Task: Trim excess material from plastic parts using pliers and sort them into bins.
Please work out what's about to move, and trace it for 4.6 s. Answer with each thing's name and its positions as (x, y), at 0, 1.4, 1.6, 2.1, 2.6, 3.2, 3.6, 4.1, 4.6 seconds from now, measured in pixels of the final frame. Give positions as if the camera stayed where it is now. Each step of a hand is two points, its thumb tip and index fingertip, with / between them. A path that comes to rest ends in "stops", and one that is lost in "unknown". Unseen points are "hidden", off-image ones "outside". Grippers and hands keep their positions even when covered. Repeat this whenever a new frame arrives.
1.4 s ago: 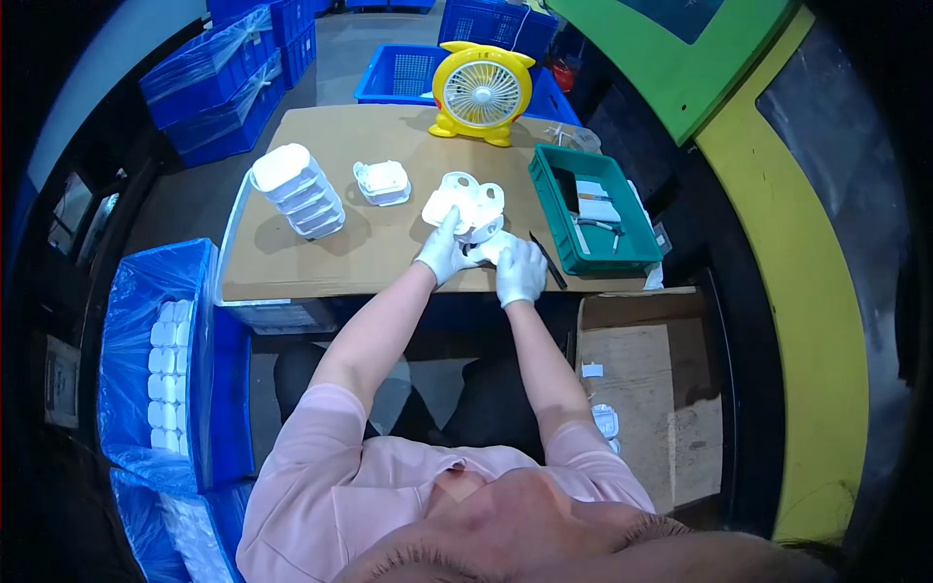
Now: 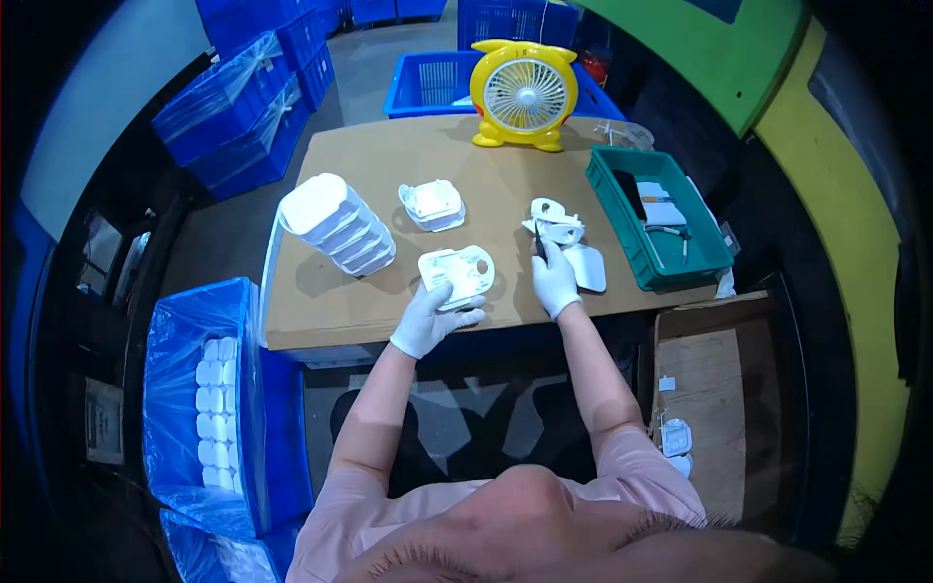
white-handled cutting pliers: (668, 233) (686, 237) (667, 229) (639, 226) (536, 256) (521, 282) (489, 307) (485, 315) (487, 317)
black utility knife: (539, 242) (535, 264) stops
white plastic lid with ring: (456, 274) (470, 284) (460, 282) (453, 275) (451, 283) (429, 268) (450, 271) (455, 275) (461, 272)
left hand: (446, 282)/(452, 258) (420, 266)/(468, 250) (441, 291)/(457, 254) (451, 294)/(457, 250) (442, 297)/(460, 252) (430, 286)/(427, 240) (452, 302)/(450, 246) (460, 288)/(462, 249) (469, 293)/(468, 251)
right hand: (533, 257)/(535, 241) (678, 256)/(675, 241) (677, 239)/(683, 234) (685, 226)/(633, 217) (571, 250)/(506, 263) (522, 294)/(520, 254) (517, 316)/(507, 284) (509, 322)/(497, 289) (507, 326)/(498, 295)

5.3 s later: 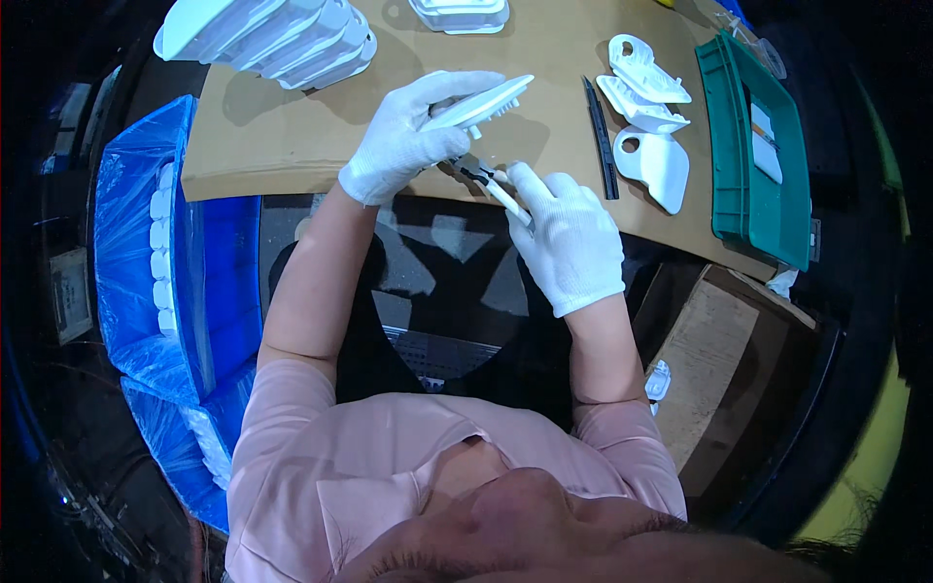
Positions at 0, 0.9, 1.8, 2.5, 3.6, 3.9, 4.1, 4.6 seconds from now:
white-handled cutting pliers: (488, 182) (634, 180) (673, 150) (606, 165) (490, 196) (482, 199) (479, 202) (488, 213)
white plastic lid with ring: (478, 106) (441, 86) (432, 61) (413, 75) stops
white plastic lid with ring: (653, 166) (653, 166) (648, 150) (495, 159) (449, 114) (461, 121) (463, 123) (479, 135)
left hand: (472, 145)/(496, 82) (409, 71)/(461, 56) (492, 135)/(489, 119) (485, 150)/(476, 117) (405, 135)/(482, 79) (424, 145)/(494, 84) (432, 145)/(495, 87) (468, 173)/(510, 111)
right hand: (518, 213)/(519, 181) (619, 181)/(644, 175) (650, 177)/(682, 166) (534, 186)/(569, 146) (510, 234)/(520, 175) (496, 244)/(510, 186) (494, 243)/(507, 187) (506, 243)/(505, 203)

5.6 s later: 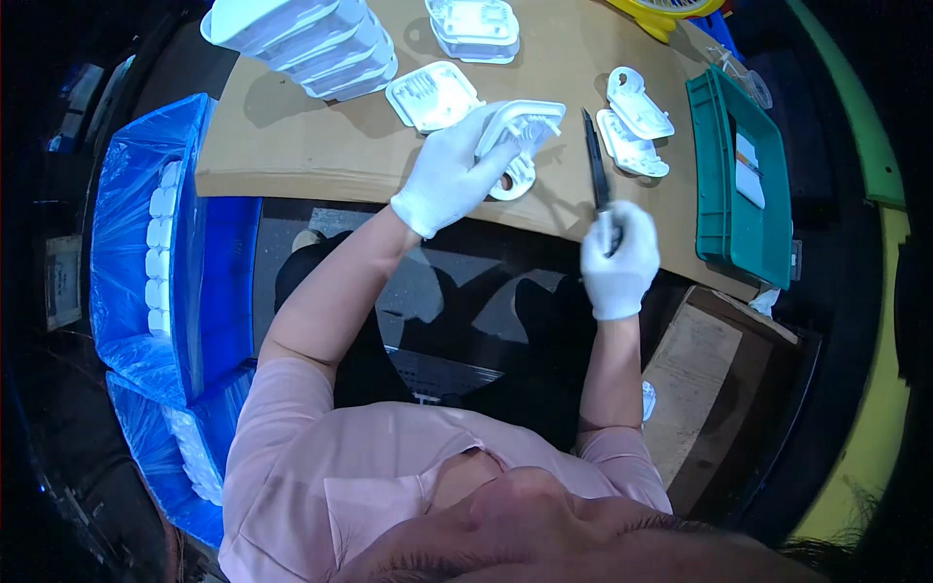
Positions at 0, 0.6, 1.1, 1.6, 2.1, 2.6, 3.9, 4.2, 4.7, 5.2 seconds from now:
white-handled cutting pliers: (605, 219) (649, 173) (633, 244) (551, 220) (535, 228) (524, 232) (516, 227) stops
white plastic lid with ring: (518, 141) (529, 152) (562, 146) stops
white plastic lid with ring: (631, 146) (631, 153) (554, 158) (494, 147) (520, 156) (537, 176) (529, 167) (527, 174) (525, 168) (518, 171)
left hand: (515, 146)/(512, 112) (537, 187)/(533, 165) (538, 227)/(516, 98) (483, 180)/(508, 91) (492, 199)/(519, 106) (513, 230)/(542, 139) (512, 197)/(541, 138) (517, 207)/(541, 142) (517, 219)/(539, 138) (504, 213)/(538, 143)
right hand: (599, 226)/(611, 208) (632, 177)/(652, 174) (561, 206)/(592, 208) (501, 235)/(509, 210) (555, 259)/(567, 212) (538, 264)/(546, 217) (530, 259)/(540, 219) (535, 259)/(544, 220) (533, 259)/(541, 217) (539, 254)/(541, 236)

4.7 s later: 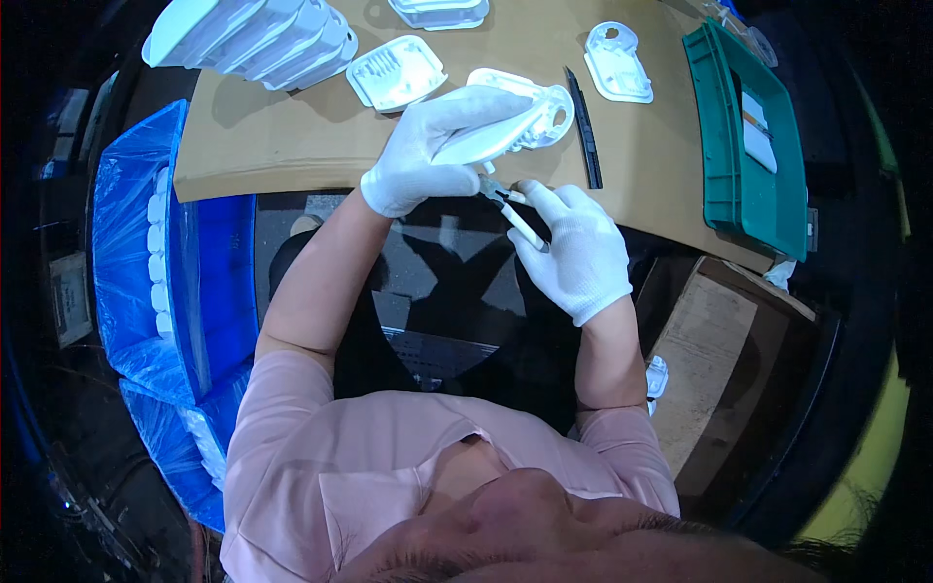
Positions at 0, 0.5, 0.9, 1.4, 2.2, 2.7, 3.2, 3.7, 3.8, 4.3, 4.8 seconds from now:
white-handled cutting pliers: (506, 204) (503, 207) (509, 209) (545, 149) (655, 82) (663, 95) (664, 142) (575, 145) (589, 154) (518, 219) (506, 233)
white plastic lid with ring: (488, 136) (486, 139) (490, 144) (487, 98) (508, 87) (536, 77) stops
white plastic lid with ring: (618, 63) (618, 63) (618, 63) (618, 63) (618, 63) (638, 98) (581, 139) (501, 165) (495, 159) (434, 140) (448, 157)
left hand: (488, 194)/(517, 102) (480, 187)/(517, 108) (493, 182)/(520, 110) (476, 97)/(469, 61) (517, 137)/(509, 132) (527, 140)/(541, 104) (545, 188)/(537, 104) (530, 207)/(521, 92) (516, 229)/(518, 85) (390, 208)/(479, 68) (435, 235)/(505, 99)
right hand: (522, 234)/(528, 189) (529, 228)/(530, 209) (531, 222)/(527, 202) (504, 215)/(497, 174) (634, 99)/(659, 89) (649, 117)/(668, 117) (603, 152)/(611, 149) (518, 185)/(530, 162) (524, 188)/(535, 161) (527, 258)/(531, 206) (530, 272)/(526, 219)

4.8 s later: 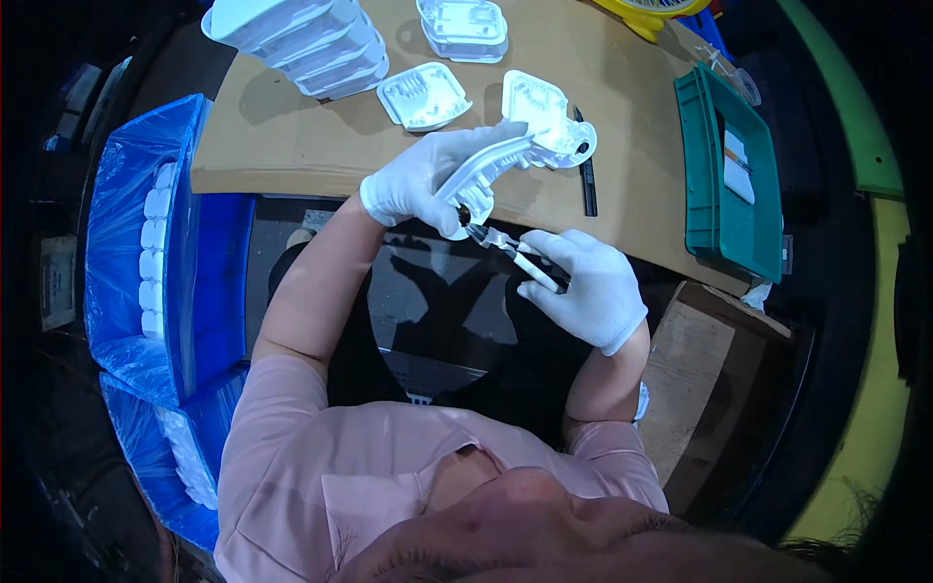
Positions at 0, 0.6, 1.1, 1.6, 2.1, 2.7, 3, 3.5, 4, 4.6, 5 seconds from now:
white-handled cutting pliers: (513, 252) (515, 260) (513, 258) (510, 263) (510, 251) (571, 217) (570, 228) (558, 201) (640, 148) (659, 168) (661, 189)
white plastic lid with ring: (483, 175) (497, 189) (496, 187) (500, 199) (497, 213) (486, 177) (487, 175) (515, 138) (533, 129) (553, 133) (555, 131)
left hand: (460, 244)/(522, 131) (463, 268)/(530, 156) (460, 263)/(530, 157) (465, 276)/(535, 172) (467, 285)/(543, 189) (466, 227)/(529, 143) (481, 231)/(530, 135) (518, 183)/(463, 76) (507, 166)/(505, 119) (530, 143)/(526, 88) (526, 136)/(520, 82)
right hand: (532, 289)/(531, 240) (535, 297)/(534, 249) (533, 296)/(533, 248) (534, 288)/(526, 257) (539, 264)/(516, 242) (555, 230)/(560, 196) (535, 242)/(539, 217) (522, 209)/(541, 174) (615, 173)/(651, 169) (639, 172)/(655, 170) (677, 385)/(677, 387)

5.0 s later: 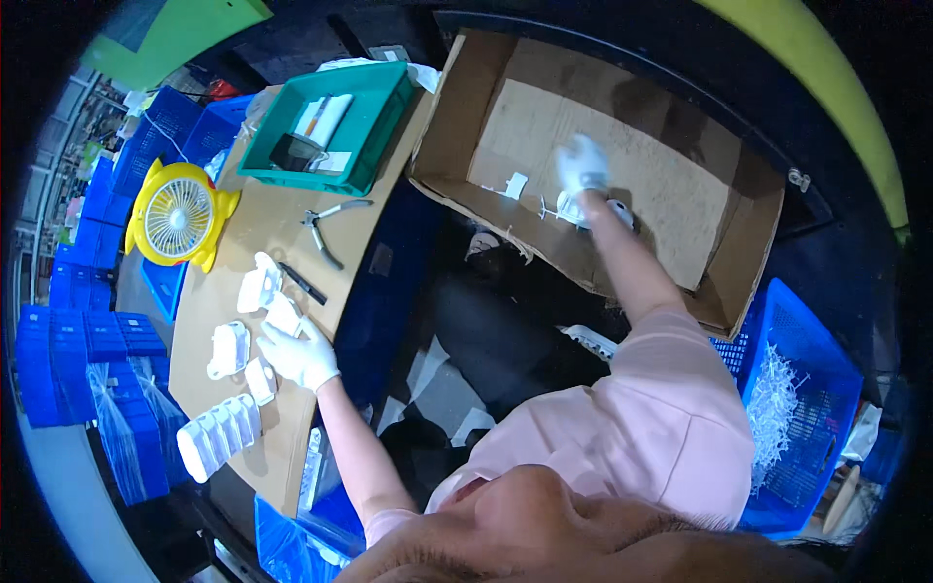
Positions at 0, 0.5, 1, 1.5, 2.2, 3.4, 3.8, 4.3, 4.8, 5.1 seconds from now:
white-handled cutting pliers: (321, 223) (321, 223) (321, 223) (321, 223) (321, 223) (321, 223) (321, 223) (340, 261) (354, 502) (365, 508)
white plastic lid with ring: (620, 216) (593, 223) (400, 402) (388, 395) (398, 378) (432, 350) (363, 408) (279, 563) outside outside
white plastic lid with ring: (573, 208) (573, 208) (573, 208) (573, 208) (582, 194) (536, 251) (536, 251) (536, 251) hidden hidden
left hand: (297, 324)/(260, 329) (330, 338)/(281, 338) (376, 394)/(401, 343) (363, 380)/(382, 364) (369, 371)/(380, 363) (422, 322)/(419, 324) (396, 394)/(358, 356) (301, 548)/(246, 473) (335, 553)/(255, 486) (348, 561)/(267, 490)
right hand: (557, 157)/(564, 154) (587, 196)/(584, 198) (423, 398)/(405, 390) (542, 192)/(548, 178) (552, 191)/(557, 191) (693, 248)/(700, 239) (337, 257)/(333, 198) (368, 265)/(364, 254) (399, 474)/(345, 477) (409, 479)/(355, 483)

